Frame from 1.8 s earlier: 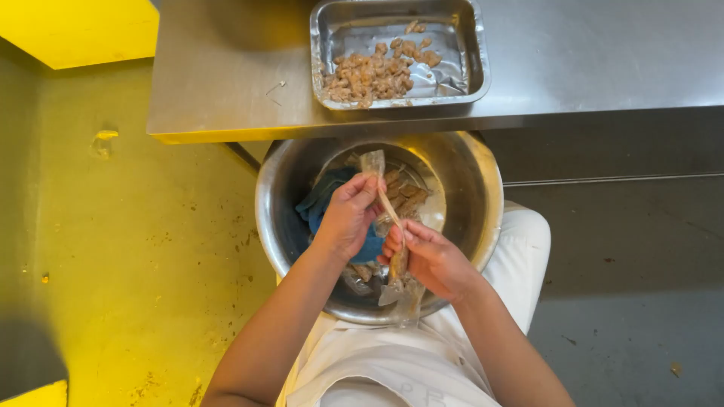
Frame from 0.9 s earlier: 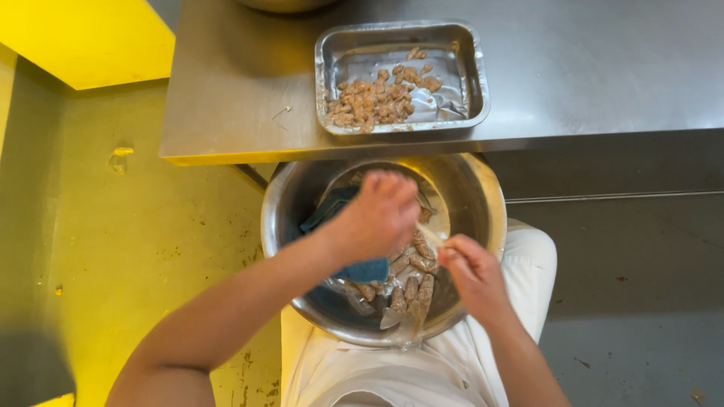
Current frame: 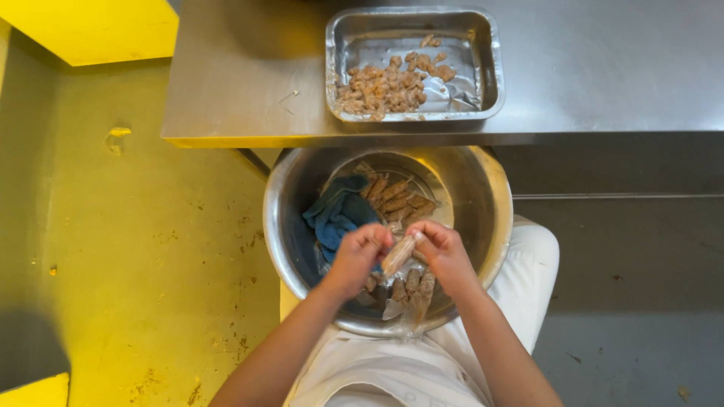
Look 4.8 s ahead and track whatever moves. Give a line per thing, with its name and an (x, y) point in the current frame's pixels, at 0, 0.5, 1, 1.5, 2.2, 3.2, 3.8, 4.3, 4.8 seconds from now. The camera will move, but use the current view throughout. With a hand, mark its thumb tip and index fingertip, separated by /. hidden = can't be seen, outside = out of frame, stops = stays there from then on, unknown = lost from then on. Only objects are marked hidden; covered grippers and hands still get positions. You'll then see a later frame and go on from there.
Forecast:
meat roll in clear plastic sleeve: (399, 253) (404, 273) (402, 283) (415, 267) (430, 237) hidden hidden hidden hidden
meat roll in clear plastic sleeve: hidden hidden hidden hidden hidden (409, 249) (407, 247) (394, 232) (414, 234)
left hand: (386, 227)/(393, 243) (401, 268)/(402, 267) (398, 280)/(398, 274) (372, 271)/(376, 263) (342, 204)/(337, 184) (419, 197)/(429, 196) (410, 199)/(411, 224) (370, 175)/(375, 185) (295, 146)/(304, 144)
right hand: (410, 231)/(405, 232) (406, 269)/(406, 266) (403, 281)/(403, 272) (415, 254)/(405, 256) (433, 227)/(425, 229) (422, 229)/(417, 231) (414, 244)/(399, 241) (406, 250)/(395, 263) (425, 223)/(416, 222)

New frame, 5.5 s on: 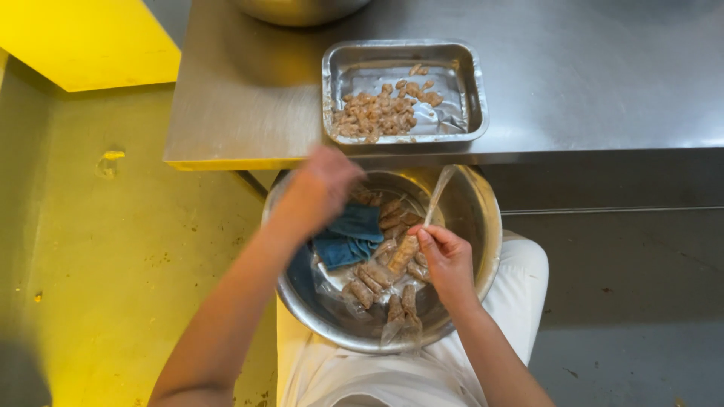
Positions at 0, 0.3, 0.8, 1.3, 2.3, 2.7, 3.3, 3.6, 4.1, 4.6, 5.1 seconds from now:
meat roll in clear plastic sleeve: (407, 248) (415, 240) (411, 258) (461, 257) (404, 283) (400, 285) (406, 290) (402, 283) (370, 223) (375, 239) hidden
left hand: (347, 178)/(355, 182) (303, 125)/(308, 121) (412, 264)/(404, 259) (355, 151)/(358, 114) (404, 285)/(403, 274) (394, 282)/(394, 279) (404, 285)/(406, 279) (381, 229)/(382, 222) (382, 217)/(383, 224) (371, 251)/(377, 232) (402, 249)/(397, 220)
right hand: (419, 231)/(412, 231) (416, 237)/(406, 246) (412, 268)/(412, 271) (465, 267)/(459, 273) (408, 278)/(406, 274) (403, 280)/(407, 271) (405, 283)/(398, 279) (401, 268)/(394, 270) (383, 236)/(379, 236) (383, 240)/(375, 232) (411, 224)/(412, 222)

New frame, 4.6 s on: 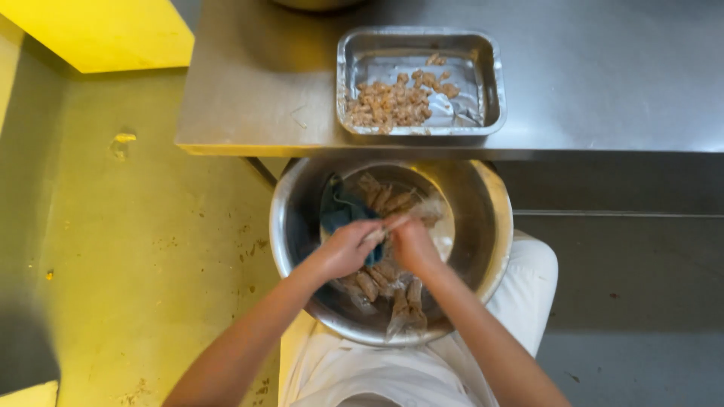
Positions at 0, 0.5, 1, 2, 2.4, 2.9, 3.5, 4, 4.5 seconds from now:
meat roll in clear plastic sleeve: hidden (417, 220) (413, 262) (501, 239) (436, 242) (408, 248) (404, 284) (407, 293) (403, 288)
left hand: (378, 242)/(385, 224) (410, 241)/(405, 212) (390, 185)/(399, 201) (390, 135)/(388, 135) (389, 224)/(386, 180) (406, 234)/(411, 235) (399, 283)/(398, 282) (387, 274)/(392, 266) (392, 285)/(393, 282)
right hand: (390, 232)/(382, 224) (420, 216)/(421, 214) (418, 246)/(409, 254) (516, 262)/(506, 273) (439, 249)/(436, 250) (406, 250)/(407, 244) (407, 282)/(404, 275) (416, 279)/(418, 271) (409, 282)/(410, 275)

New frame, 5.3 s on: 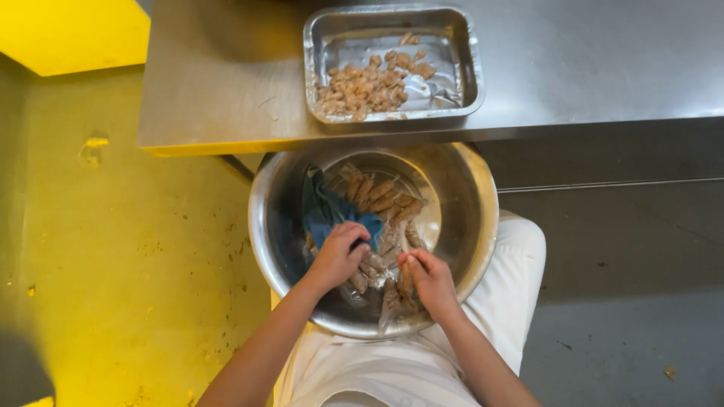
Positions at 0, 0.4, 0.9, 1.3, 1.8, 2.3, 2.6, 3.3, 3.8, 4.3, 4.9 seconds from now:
blue cloth: (336, 215) (335, 238) (317, 232) stops
meat roll in clear plastic sleeve: (406, 275) (339, 271) (424, 243) hidden hidden hidden hidden hidden hidden hidden hidden
meat roll in clear plastic sleeve: hidden hidden hidden (405, 236) (393, 240) (394, 232) (390, 231) (415, 211) (413, 228) (397, 225) (395, 245)
left hand: (368, 248)/(368, 240) (311, 238)/(312, 239) (358, 230)/(370, 213) (375, 232)/(382, 221) (410, 209)/(419, 220) (400, 211)/(406, 236) (312, 145)/(305, 134) (398, 216)/(407, 217) (260, 107)/(262, 101) (415, 252)/(421, 261) (392, 255)/(392, 251)
right hand: (411, 258)/(400, 259) (340, 272)/(336, 282) (417, 248)/(431, 245) (412, 237)/(416, 238) (406, 234)/(404, 232) (393, 250)/(384, 257) (405, 252)/(396, 260) (417, 211)/(414, 203) (416, 222)/(411, 221) (410, 219)/(406, 218) (399, 248)/(398, 243)

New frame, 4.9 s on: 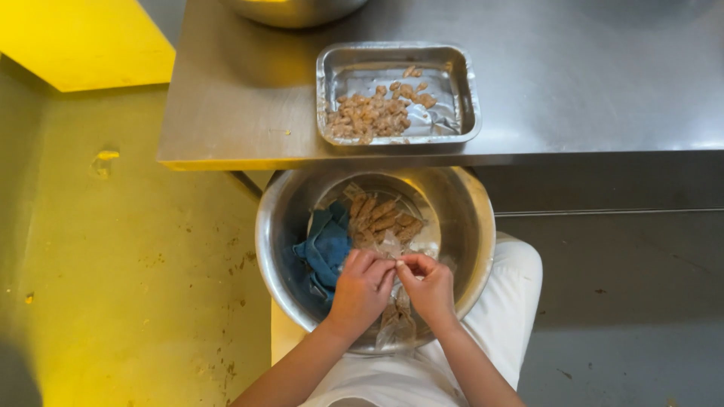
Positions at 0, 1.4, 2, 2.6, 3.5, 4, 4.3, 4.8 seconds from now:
blue cloth: (324, 248) (363, 257) (338, 241) stops
meat roll in clear plastic sleeve: (397, 262) (382, 282) (361, 271) (411, 230) hidden hidden hidden hidden
meat roll in clear plastic sleeve: hidden hidden hidden hidden (401, 273) (393, 256) (401, 265) (385, 262)
left hand: (394, 271)/(394, 267) (371, 275)/(368, 253) (358, 263)/(335, 225) (373, 228)/(372, 215) (399, 216)/(396, 234) (400, 239)/(413, 242) (408, 245)/(410, 267) (349, 200)/(351, 216)
right hand: (401, 265)/(399, 261) (380, 272)/(376, 269) (368, 256)/(359, 251) (432, 224)/(427, 222) (402, 261)/(391, 258) (401, 256)/(386, 248) (402, 251)/(383, 231) (391, 263)/(384, 276)

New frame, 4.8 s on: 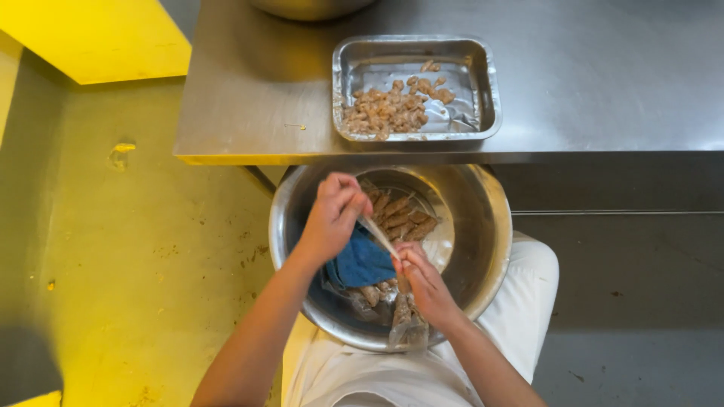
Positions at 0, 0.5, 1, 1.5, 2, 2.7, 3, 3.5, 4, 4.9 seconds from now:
blue cloth: (362, 260) (362, 260) (362, 260) (362, 260) (362, 260) (362, 260) (362, 260) (362, 260) (354, 238) (365, 256)
meat roll in clear plastic sleeve: (397, 260) (410, 246) (418, 248) (421, 254) (413, 245) (413, 278) (406, 283) (398, 299) (412, 281) (384, 267)
left hand: (362, 196)/(364, 212) (279, 153)/(290, 150) (418, 237)/(410, 238) (402, 200)/(404, 208) (421, 251)/(402, 240) (407, 269)/(408, 259) (402, 275)/(404, 272) (396, 292)/(396, 288) (385, 273)/(383, 264) (354, 238)/(353, 233)
right hand: (404, 261)/(396, 274) (427, 242)/(421, 239) (431, 230)/(426, 230) (436, 228)/(427, 231) (406, 248)/(406, 250) (414, 271)/(411, 266) (408, 277)/(406, 272) (400, 294)/(398, 288) (415, 262)/(405, 261) (380, 254)/(377, 258)

